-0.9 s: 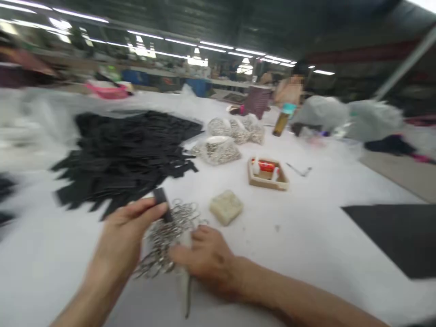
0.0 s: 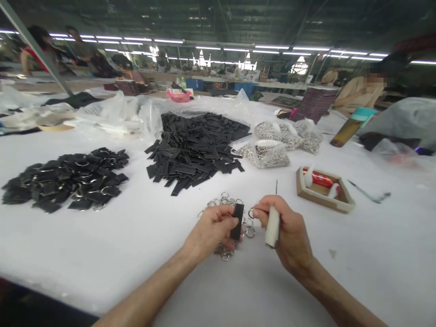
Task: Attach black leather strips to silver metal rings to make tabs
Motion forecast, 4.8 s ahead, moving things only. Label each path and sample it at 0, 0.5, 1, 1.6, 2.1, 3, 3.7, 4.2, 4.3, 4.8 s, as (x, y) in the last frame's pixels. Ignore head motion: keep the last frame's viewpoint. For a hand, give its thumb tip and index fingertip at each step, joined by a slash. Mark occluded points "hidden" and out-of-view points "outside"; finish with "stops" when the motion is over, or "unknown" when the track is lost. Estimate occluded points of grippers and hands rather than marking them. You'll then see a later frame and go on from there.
white-handled awl tool: (273, 223) (258, 237) (265, 236) (252, 244) (263, 232) (267, 227) (269, 224) (267, 226) stops
black leather strip: (237, 222) (240, 232) (236, 215) (234, 218) (235, 213) (243, 213) (246, 216) (244, 218) stops
silver metal ring: (252, 213) (245, 221) (236, 203) (234, 213) (239, 216) hidden hidden hidden hidden hidden
left hand: (241, 222)/(244, 225) (241, 228)/(249, 235) (236, 214)/(237, 203) (235, 214)/(233, 208) (240, 215)/(235, 211) (249, 220)/(245, 218) (249, 221)/(250, 228) (252, 226)/(257, 222) (251, 226)/(256, 223) (249, 224)/(254, 226)
right hand: (257, 213)/(257, 209) (253, 223)/(246, 218) (254, 228)/(248, 225) (245, 237)/(236, 241) (249, 224)/(250, 218) (252, 219)/(256, 215) (255, 219)/(258, 214) (255, 223)/(256, 218) stops

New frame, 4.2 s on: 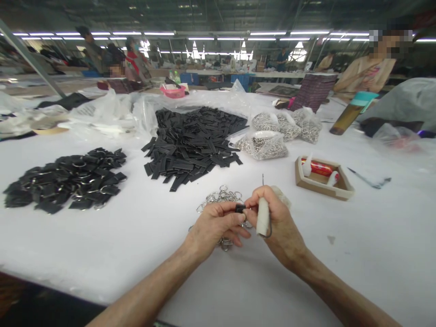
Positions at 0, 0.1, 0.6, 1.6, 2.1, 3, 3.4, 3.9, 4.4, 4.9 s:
white-handled awl tool: (263, 215) (262, 215) (260, 215) (294, 206) (325, 185) (300, 189) (326, 191) (307, 199) (297, 199) (321, 200)
black leather strip: (240, 209) (239, 209) (239, 208) (234, 213) (237, 211) (242, 214) (242, 217) (248, 220) (247, 224) (240, 221)
silver metal ring: hidden hidden hidden (239, 213) (242, 212) (247, 216) (248, 218) (253, 224) (251, 226) (247, 222)
left hand: (247, 216)/(253, 212) (247, 216)/(252, 213) (245, 214)/(250, 217) (240, 211)/(242, 218) (242, 210)/(244, 217) (247, 213)/(249, 221) (248, 219)/(252, 224) (251, 225)/(258, 229) (251, 226)/(255, 237) (246, 222)/(248, 229)
right hand: (251, 213)/(252, 208) (250, 213)/(251, 209) (249, 213)/(251, 208) (264, 202)/(267, 198) (290, 184)/(298, 194) (281, 194)/(284, 201) (290, 195)/(293, 199) (272, 207)/(275, 209) (267, 208)/(270, 210) (284, 199)/(289, 192)

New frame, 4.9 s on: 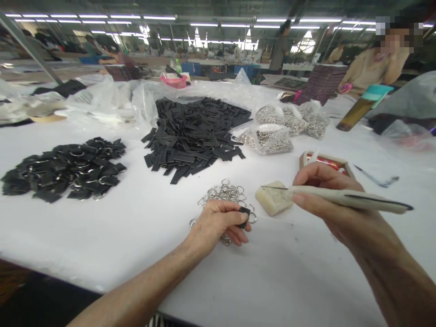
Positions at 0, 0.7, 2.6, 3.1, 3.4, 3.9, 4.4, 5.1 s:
white-handled awl tool: (337, 197) (317, 205) hidden (280, 233) (283, 232) (280, 229) (288, 211) (280, 213)
black leather strip: (244, 216) (157, 185) hidden hidden hidden hidden hidden hidden
black leather strip: hidden hidden hidden (164, 176) (174, 179) (177, 201) (242, 208) (244, 215)
left hand: (250, 218)/(253, 225) (160, 187)/(161, 189) (115, 176)/(115, 175) (157, 185)/(161, 185) (176, 188)/(177, 185) (178, 196)/(181, 192) (246, 206)/(247, 209) (249, 212)/(253, 214)
right hand: (294, 195)/(300, 187) (284, 197)/(281, 185) unknown

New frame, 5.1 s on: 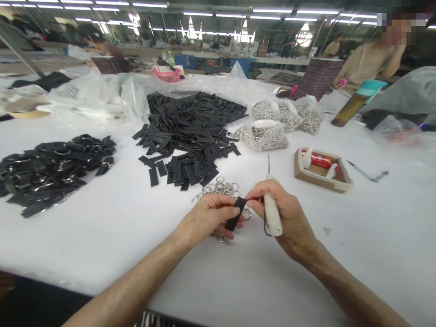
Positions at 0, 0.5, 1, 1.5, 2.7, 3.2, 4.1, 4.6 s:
white-handled awl tool: (272, 210) (252, 217) (251, 212) (267, 206) (248, 220) (259, 217) (263, 206) (265, 204)
black leather strip: (236, 213) (216, 189) (217, 192) (236, 216) (227, 202) (229, 199) (236, 197) (236, 201)
silver metal ring: hidden hidden (237, 209) (244, 196) (228, 197) (234, 203) hidden hidden
left hand: (241, 209)/(245, 211) (221, 188)/(223, 188) (222, 192)/(223, 193) (245, 214)/(246, 216) (230, 204)/(227, 194) (233, 201)/(227, 195) (244, 204)/(242, 208) (242, 205)/(241, 208)
right hand: (255, 202)/(253, 200) (247, 214)/(245, 220) (243, 209)/(241, 213) (255, 199)/(252, 197) (240, 218)/(232, 224) (242, 209)/(243, 204) (246, 204)/(251, 199) (247, 202)/(251, 197)

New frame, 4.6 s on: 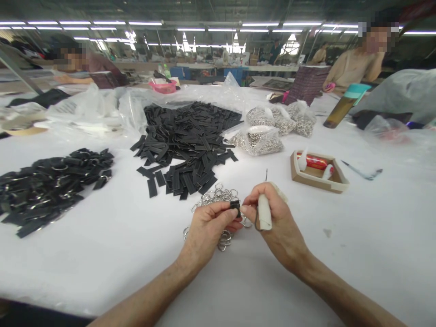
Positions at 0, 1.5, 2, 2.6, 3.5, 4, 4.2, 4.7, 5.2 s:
white-handled awl tool: (264, 210) (261, 217) (260, 217) (261, 219) (306, 198) (331, 188) (320, 192) (313, 188) (318, 189)
right hand: (247, 209)/(250, 204) (244, 212)/(248, 208) (244, 211)/(246, 208) (246, 213)/(246, 210) (277, 193)/(273, 186) (299, 184)/(298, 192) (291, 191)/(292, 193) (285, 189)/(285, 194) (285, 189)/(287, 193)

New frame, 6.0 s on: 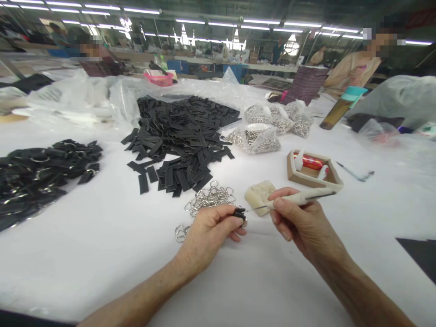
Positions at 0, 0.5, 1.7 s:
white-handled awl tool: (298, 199) (288, 198) (303, 230)
left hand: (242, 219)/(249, 223) (244, 220)/(250, 228) (237, 215)/(239, 223)
right hand: (273, 199)/(272, 200) (268, 199)/(268, 203) (270, 215)/(265, 210)

